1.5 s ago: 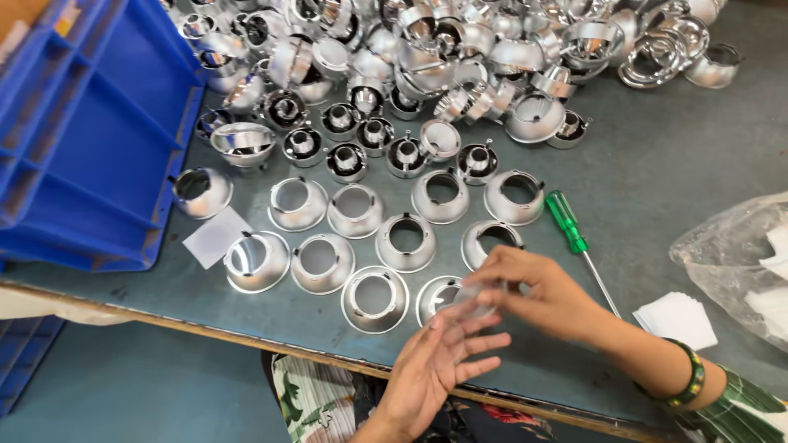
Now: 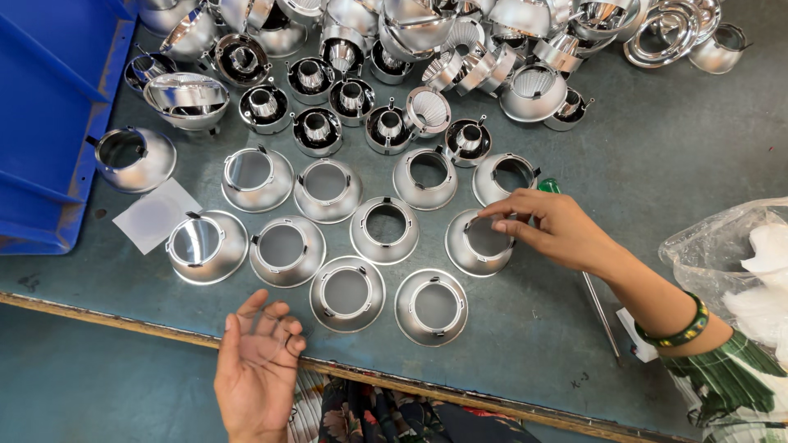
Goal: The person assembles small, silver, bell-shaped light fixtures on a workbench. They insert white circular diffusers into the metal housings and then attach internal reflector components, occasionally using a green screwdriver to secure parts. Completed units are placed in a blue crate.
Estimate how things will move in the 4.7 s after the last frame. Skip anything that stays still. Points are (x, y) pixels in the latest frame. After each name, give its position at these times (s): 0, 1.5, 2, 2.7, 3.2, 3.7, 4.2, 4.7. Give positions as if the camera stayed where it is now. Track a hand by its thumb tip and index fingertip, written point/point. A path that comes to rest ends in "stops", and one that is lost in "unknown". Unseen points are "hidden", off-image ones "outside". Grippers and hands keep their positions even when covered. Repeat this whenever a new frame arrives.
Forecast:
frosted round diffuser disc: (265, 341) (351, 343) (430, 337) (427, 314) (462, 174) (434, 158) stops
left hand: (226, 319)/(265, 295) (316, 338)/(362, 312) (359, 307)/(443, 292) (397, 311)/(432, 290) (331, 317)/(330, 273) (240, 303)/(238, 274) (237, 309)/(238, 279) (241, 310)/(240, 282)
right hand: (497, 226)/(481, 214) (483, 262)/(505, 196) (436, 355)/(423, 327) (443, 346)/(435, 336) (489, 185)/(489, 184) (457, 172)/(456, 166) (465, 170)/(464, 162) (470, 177)/(454, 170)

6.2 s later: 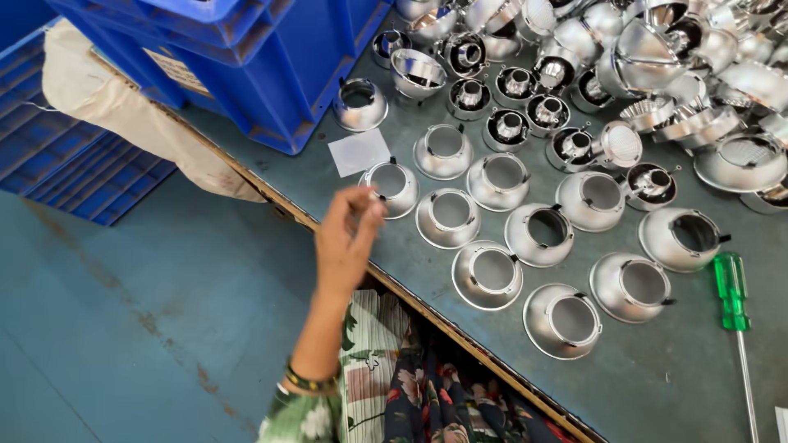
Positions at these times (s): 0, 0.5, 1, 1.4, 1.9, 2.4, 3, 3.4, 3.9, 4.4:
stack of frosted diffuser discs: (358, 153) (368, 147) (350, 106) (564, 328) (556, 353) (526, 363) (557, 395) (548, 384) stops
frosted round diffuser disc: hidden hidden hidden hidden hidden outside (721, 246) (717, 236) (698, 237) (696, 236)
left hand: (376, 208)/(372, 191) (361, 174)/(382, 136) (369, 114)/(356, 78) (536, 307)/(570, 294) (570, 346)/(580, 335) (525, 345)/(548, 344) (562, 379)/(584, 388) (551, 364)/(575, 374) stops

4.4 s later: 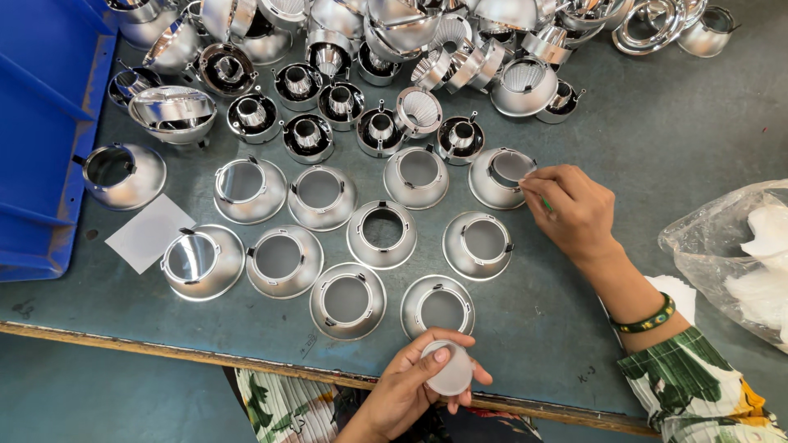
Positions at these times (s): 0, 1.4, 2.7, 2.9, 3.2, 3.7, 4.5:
stack of frosted diffuser discs: (447, 368) (443, 368) hidden hidden (443, 367) (444, 366) (159, 235)
right hand: (526, 184)/(528, 183) (534, 174)/(539, 171) (528, 182)/(529, 177) (528, 183)/(525, 178) (538, 187)/(523, 178) (533, 187)/(518, 176) (551, 255)/(548, 241)

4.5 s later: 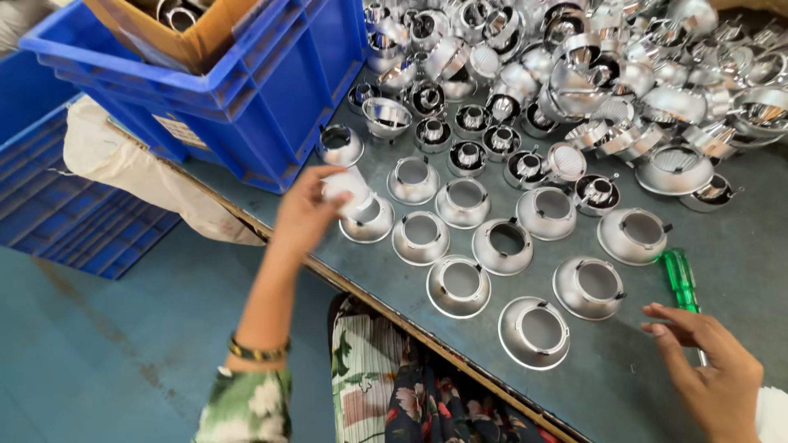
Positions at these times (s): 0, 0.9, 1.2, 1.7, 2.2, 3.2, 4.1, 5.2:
chrome ribbed reflector insert: (387, 112) (387, 112) (393, 111) (467, 109) (609, 274) (695, 319) (710, 334) (776, 285)
chrome ribbed reflector insert: (565, 162) (565, 162) (565, 162) (565, 162) (565, 162) (565, 162) (559, 163) (454, 304)
left hand: (354, 196)/(351, 173) (392, 135)/(386, 111) (401, 119)/(397, 101) (460, 85)/(470, 84) (577, 258)/(585, 250) (570, 314)/(590, 302) (539, 191)/(553, 143) (462, 295)/(461, 266)
right hand: (657, 326)/(657, 311) (646, 337)/(643, 319) (643, 336)/(639, 320) (646, 325)/(649, 304) (576, 311)/(626, 245) (743, 348)/(695, 293) (769, 360)/(708, 326) (731, 283)/outside

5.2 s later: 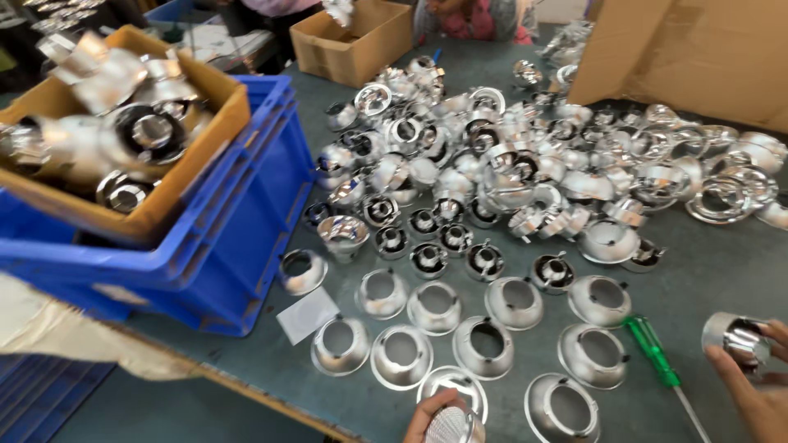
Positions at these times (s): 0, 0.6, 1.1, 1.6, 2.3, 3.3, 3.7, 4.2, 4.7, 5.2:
chrome ribbed reflector insert: (736, 342) (693, 348) stops
chrome ribbed reflector insert: (453, 426) outside (458, 412) (535, 420) (521, 410) (510, 432) (556, 442) outside outside (570, 440)
silver bell-shaped housing: (561, 410) (561, 410) (548, 413) (558, 416) (569, 424) (558, 436) (573, 440) outside outside (582, 442)
left hand: (458, 412)/(448, 374) outside/(476, 423) (461, 439)/(457, 378) (530, 441)/(522, 379) outside/(509, 368) outside/(506, 393) outside/(544, 392) outside/(564, 411) outside/(569, 429) outside/(567, 394)
right hand: (698, 342)/(745, 324) (604, 429)/(616, 374) outside/(565, 376) outside/(569, 376) outside/(566, 375) outside/(548, 402) outside/(558, 392) outside/(570, 388) outside/(569, 401) outside/(572, 392)

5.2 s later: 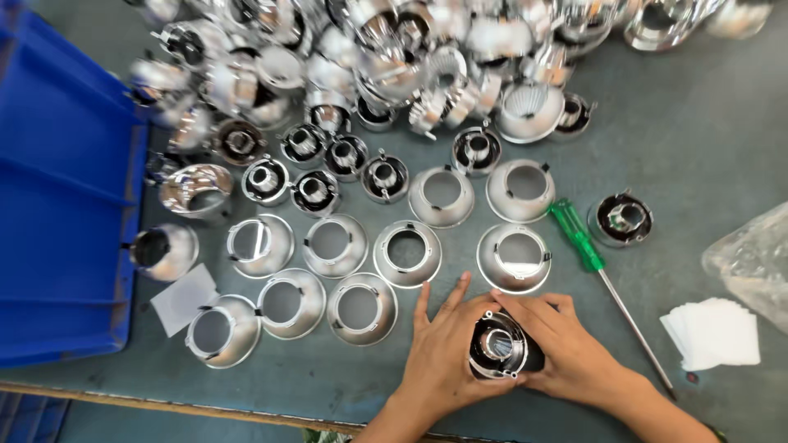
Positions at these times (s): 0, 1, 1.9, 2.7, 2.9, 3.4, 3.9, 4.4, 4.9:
chrome ribbed reflector insert: (497, 345) hidden (487, 315) (499, 311) (492, 303) (469, 293) (437, 299) (468, 306) (482, 318)
silver bell-shaped housing: (511, 341) hidden (498, 353) (503, 337) (500, 332) (481, 327) (449, 333) (475, 343) (501, 356)
left hand: (520, 382)/(492, 301) (495, 309)/(499, 275) (474, 341)/(469, 299) (464, 316)/(476, 299) (458, 324)/(473, 296) (432, 321)/(445, 289) (398, 325)/(417, 298) (409, 335)/(425, 284) (441, 346)/(433, 284)
right hand: (513, 384)/(499, 293) (474, 295)/(488, 237) (503, 332)/(497, 282) (507, 314)/(505, 284) (518, 310)/(514, 282) (520, 284)/(498, 270) (486, 293)/(463, 277) (532, 371)/(491, 289) (572, 337)/(503, 290)

